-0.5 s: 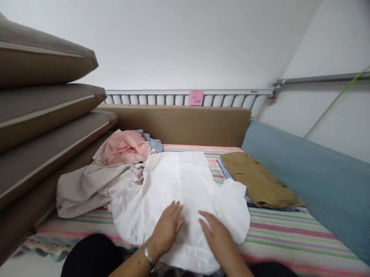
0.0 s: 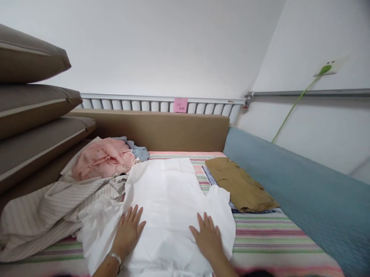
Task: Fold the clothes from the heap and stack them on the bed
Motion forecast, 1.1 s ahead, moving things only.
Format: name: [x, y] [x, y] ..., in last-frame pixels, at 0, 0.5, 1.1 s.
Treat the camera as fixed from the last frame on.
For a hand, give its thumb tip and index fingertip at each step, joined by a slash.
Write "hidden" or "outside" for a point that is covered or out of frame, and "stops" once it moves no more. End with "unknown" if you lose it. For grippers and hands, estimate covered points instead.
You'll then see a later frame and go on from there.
white short-sleeved blouse: [163, 217] [164, 203] [166, 205]
left hand: [143, 221]/[141, 208] [154, 207]/[154, 196] [154, 182]/[154, 175]
right hand: [192, 225]/[198, 214] [180, 209]/[182, 200] [178, 185]/[180, 179]

